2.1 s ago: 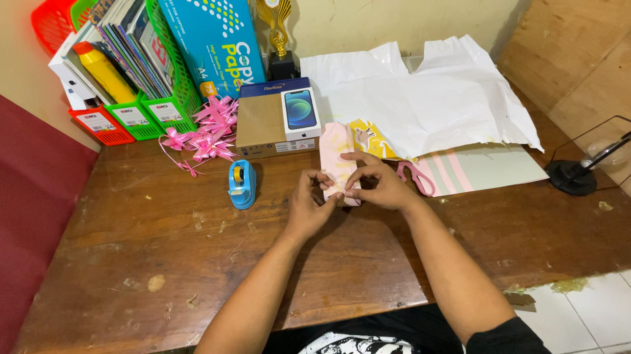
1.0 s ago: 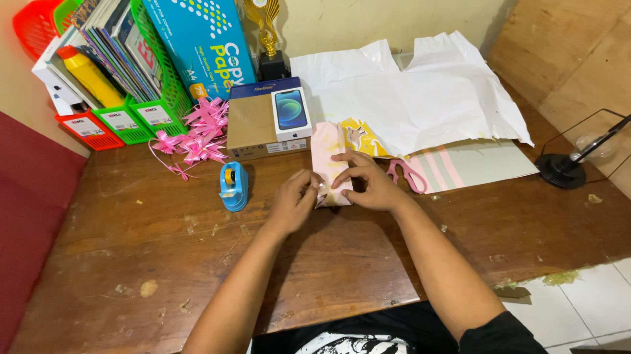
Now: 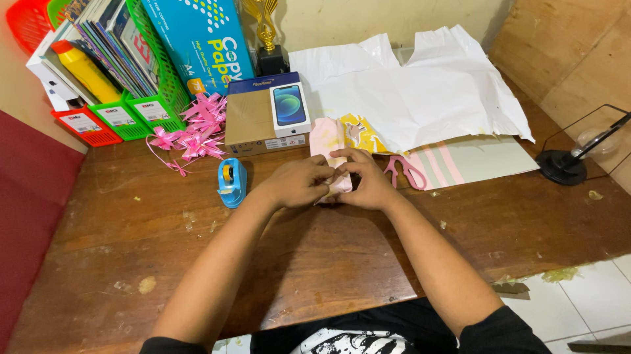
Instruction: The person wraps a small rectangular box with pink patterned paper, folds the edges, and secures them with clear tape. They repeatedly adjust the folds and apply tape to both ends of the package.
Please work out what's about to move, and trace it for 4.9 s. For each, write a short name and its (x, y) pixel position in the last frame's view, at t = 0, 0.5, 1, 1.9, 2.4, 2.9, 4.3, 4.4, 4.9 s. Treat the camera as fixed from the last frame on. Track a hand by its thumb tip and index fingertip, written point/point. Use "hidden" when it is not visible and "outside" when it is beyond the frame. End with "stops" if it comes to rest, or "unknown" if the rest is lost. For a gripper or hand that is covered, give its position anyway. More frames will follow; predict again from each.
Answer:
left hand: (326, 191)/(332, 183) (335, 199)/(326, 189) (333, 198)/(325, 191) (325, 190)/(318, 182) (328, 188)/(318, 182) (322, 179)/(318, 176) (322, 181)/(320, 172) stops

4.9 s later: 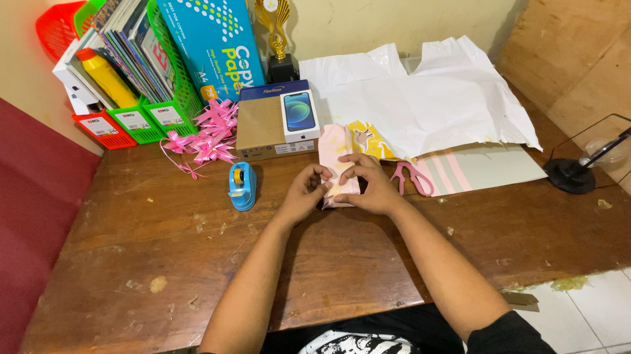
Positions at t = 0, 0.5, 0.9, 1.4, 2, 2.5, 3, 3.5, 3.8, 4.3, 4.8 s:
left hand: (330, 186)/(329, 176) (335, 187)/(328, 178) (332, 186)/(327, 181) (335, 185)/(326, 176) (331, 179)/(321, 183) (335, 183)/(319, 182) (333, 181)/(320, 180) (327, 177)/(319, 179) (328, 188)/(321, 177) (336, 203)/(327, 180) (329, 205)/(324, 180)
right hand: (338, 201)/(344, 184) (340, 200)/(343, 184) (344, 197)/(343, 184) (338, 195)/(344, 184) (347, 182)/(336, 174) (346, 187)/(341, 174) (342, 183)/(343, 177) (359, 198)/(342, 175) (353, 201)/(339, 178) (342, 201)/(342, 179) (340, 204)/(339, 180)

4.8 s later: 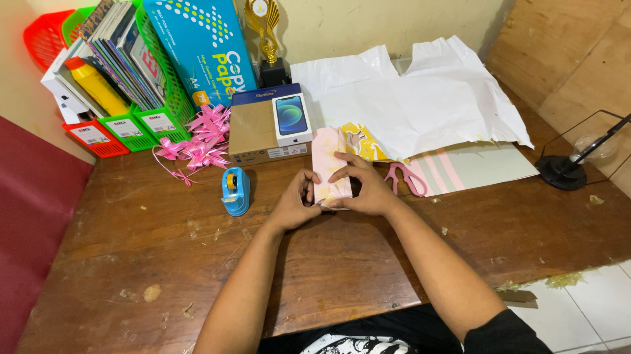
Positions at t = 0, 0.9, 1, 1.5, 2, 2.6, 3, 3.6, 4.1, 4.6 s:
left hand: (324, 209)/(318, 184) (327, 187)/(313, 177) (324, 185)/(314, 176) (311, 185)/(305, 185) (230, 198)/(219, 195) (219, 193)/(215, 198) (223, 189)/(224, 200) (223, 208)/(226, 217) stops
right hand: (334, 207)/(333, 183) (341, 177)/(334, 180) (340, 178)/(334, 181) (324, 186)/(328, 183) (253, 229)/(247, 209) (233, 210)/(232, 193) (231, 211)/(227, 189) (228, 213)/(215, 196) (227, 205)/(217, 195) (227, 205)/(216, 196)

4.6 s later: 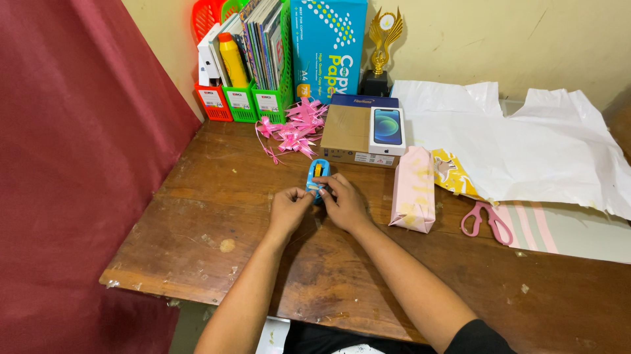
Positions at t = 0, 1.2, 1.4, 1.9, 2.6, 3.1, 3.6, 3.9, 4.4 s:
strip of clear tape: (314, 192) (311, 196) (312, 197) (315, 199) (403, 197) (436, 204) (433, 208) stops
left hand: (313, 193)/(311, 201) (312, 199)/(310, 206) (311, 199)/(309, 206) (317, 203)/(311, 211) (396, 204)/(384, 205) (437, 209)/(426, 209) (437, 215)/(428, 215) (434, 213)/(424, 214) (432, 219)/(420, 218)
right hand: (322, 191)/(315, 179) (315, 195)/(315, 184) (314, 195)/(314, 185) (319, 199)/(315, 185) (414, 196)/(410, 191) (452, 192)/(437, 199) (437, 205)/(434, 207) stops

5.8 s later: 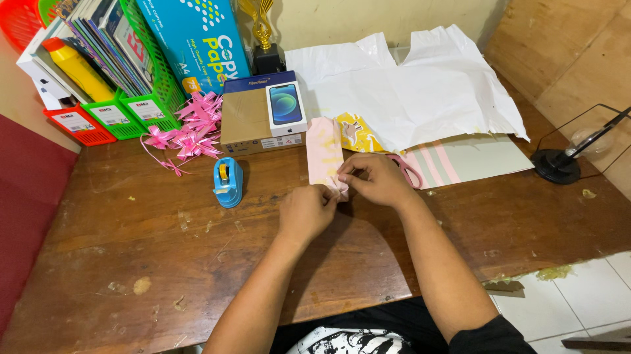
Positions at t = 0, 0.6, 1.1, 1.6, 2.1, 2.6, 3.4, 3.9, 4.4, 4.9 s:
left hand: (335, 200)/(331, 200) (341, 195)/(328, 200) (334, 196)/(318, 194) (335, 194)/(320, 171) (335, 194)/(319, 169) (335, 193)/(320, 171) (335, 193)/(320, 176) stops

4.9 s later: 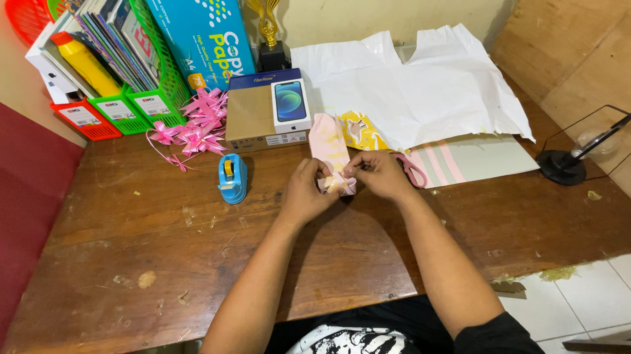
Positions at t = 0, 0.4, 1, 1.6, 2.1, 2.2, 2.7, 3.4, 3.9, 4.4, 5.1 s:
left hand: (340, 191)/(324, 175) (339, 191)/(324, 175) (339, 191)/(324, 176) (340, 190)/(325, 178) (339, 191)/(326, 177) (339, 190)/(326, 177) (340, 189)/(327, 177) (338, 195)/(326, 177) (339, 187)/(325, 175) (336, 179)/(317, 162) (329, 175)/(310, 154)
right hand: (347, 170)/(345, 170) (348, 171)/(349, 169) (347, 172)/(348, 169) (343, 171)/(349, 155) (345, 175)/(347, 170) (346, 175)/(349, 171) (343, 175)/(344, 155) (344, 194)/(341, 157) (340, 193)/(339, 154) (338, 195)/(339, 155) (331, 196)/(339, 156)

